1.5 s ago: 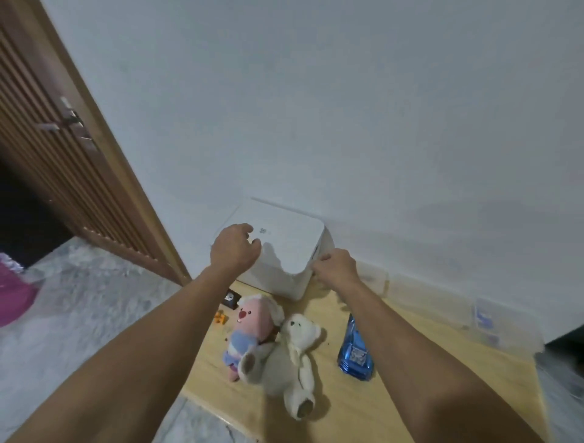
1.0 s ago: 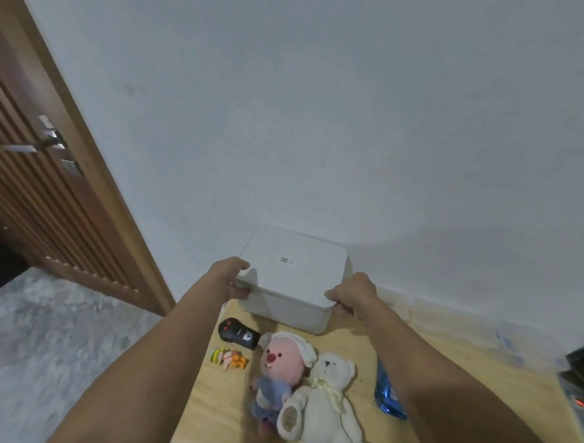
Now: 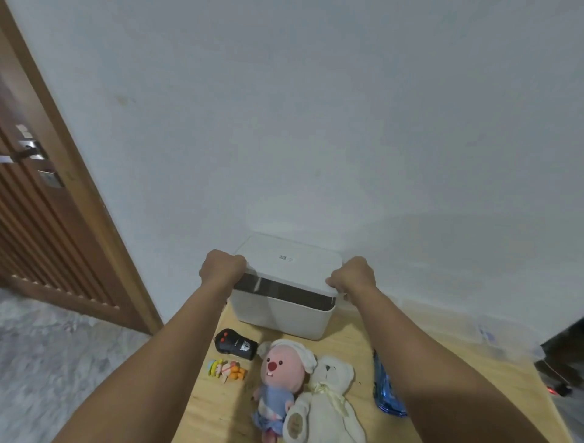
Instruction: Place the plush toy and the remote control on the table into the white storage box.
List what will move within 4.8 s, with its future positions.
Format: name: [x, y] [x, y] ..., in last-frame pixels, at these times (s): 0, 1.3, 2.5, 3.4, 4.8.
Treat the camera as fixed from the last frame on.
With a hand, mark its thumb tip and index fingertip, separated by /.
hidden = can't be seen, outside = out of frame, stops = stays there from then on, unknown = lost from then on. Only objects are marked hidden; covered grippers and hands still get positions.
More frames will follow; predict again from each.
white box lid: [287, 261] [513, 426] [499, 411] stops
pink plush toy in blue dress: [278, 384] [278, 384] [278, 384] [281, 390] [272, 286]
white teddy bear: [326, 406] [326, 406] [326, 406] [330, 410] [298, 287]
left hand: [237, 268]/[233, 269] [460, 432]/[443, 417] [370, 377]/[368, 373] [309, 388]/[294, 349] [277, 270]/[274, 269]
right hand: [328, 281]/[337, 277] outside [431, 387]/[429, 387] [317, 387]/[326, 369] [297, 285]/[313, 268]

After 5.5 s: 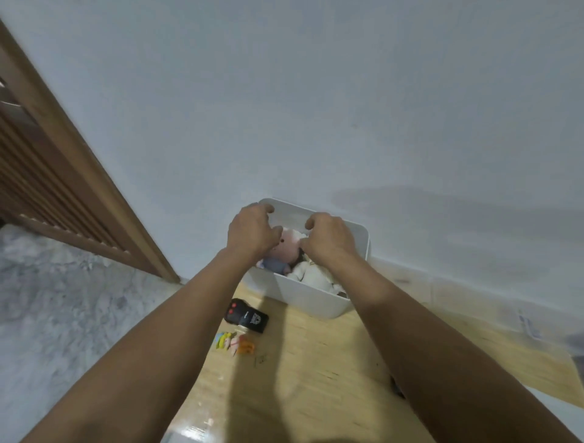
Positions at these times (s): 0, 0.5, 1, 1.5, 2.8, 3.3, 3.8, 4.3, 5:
black remote control: [246, 316] [246, 316] [238, 313] [232, 312] [327, 265] [319, 279] [317, 280] [328, 283] [328, 283]
small orange doll with yellow hair: [235, 343] [235, 343] [238, 344] [222, 344] [279, 229] [286, 237] [291, 242] [303, 250] [299, 251]
left hand: [279, 225]/[270, 207] [215, 304]/[197, 293] [261, 349]/[219, 335] [237, 351]/[203, 333] [298, 247]/[277, 226] [298, 267]/[280, 252] [291, 263]/[285, 233] [303, 260]/[308, 234] [269, 238]/[262, 216]
right hand: [305, 238]/[308, 228] [246, 293]/[235, 291] [234, 324]/[239, 303] [231, 328]/[228, 299] [333, 278]/[327, 246] [329, 284]/[319, 275] [317, 282]/[313, 262] [344, 255]/[338, 239] [358, 270]/[364, 235]

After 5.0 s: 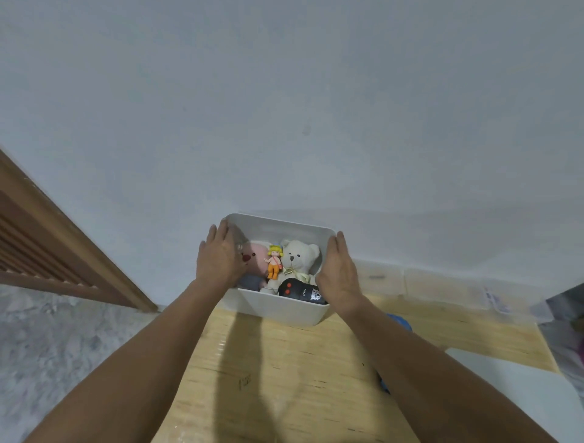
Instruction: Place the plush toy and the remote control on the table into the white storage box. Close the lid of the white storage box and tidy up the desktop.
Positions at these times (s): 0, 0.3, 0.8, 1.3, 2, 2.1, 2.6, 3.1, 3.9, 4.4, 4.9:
white box lid: [520, 391] [520, 391] [520, 391] [520, 391] [547, 427] [547, 419] [487, 331] [327, 266] [275, 257] stops
left hand: [241, 253]/[231, 231] [237, 254]/[230, 230] [311, 256]/[301, 232] [476, 360]/[457, 329] [510, 435]/[464, 399] [514, 426]/[467, 395] [434, 321]/[402, 321] [271, 257]/[258, 254] [218, 253]/[213, 251] [266, 247]/[255, 221] [266, 248]/[255, 221]
right hand: [332, 273]/[333, 238] [332, 271]/[333, 236] [373, 268]/[383, 249] [520, 360]/[524, 343] outside outside [560, 349]/[581, 357] [382, 287]/[395, 287] [327, 273]/[334, 271] [292, 251]/[314, 227] [293, 251]/[319, 228]

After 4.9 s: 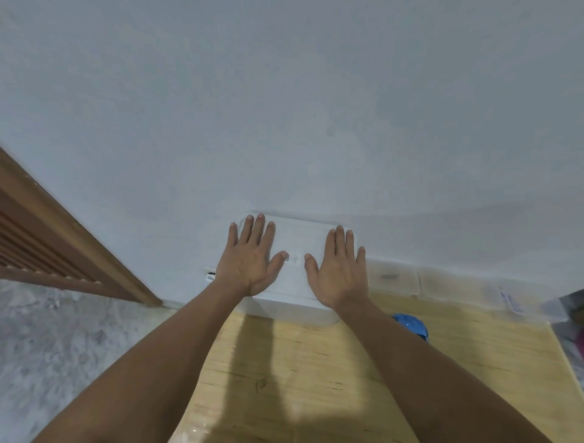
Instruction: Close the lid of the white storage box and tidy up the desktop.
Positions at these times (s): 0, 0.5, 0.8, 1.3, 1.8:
left hand: [283, 251]/[270, 222] [283, 249]/[272, 219] [282, 250]/[271, 221] [283, 250]/[271, 220] [291, 263]/[276, 246]
right hand: [311, 254]/[336, 230] [312, 256]/[339, 238] [310, 257]/[338, 235] [310, 255]/[338, 237] [341, 269]/[352, 247]

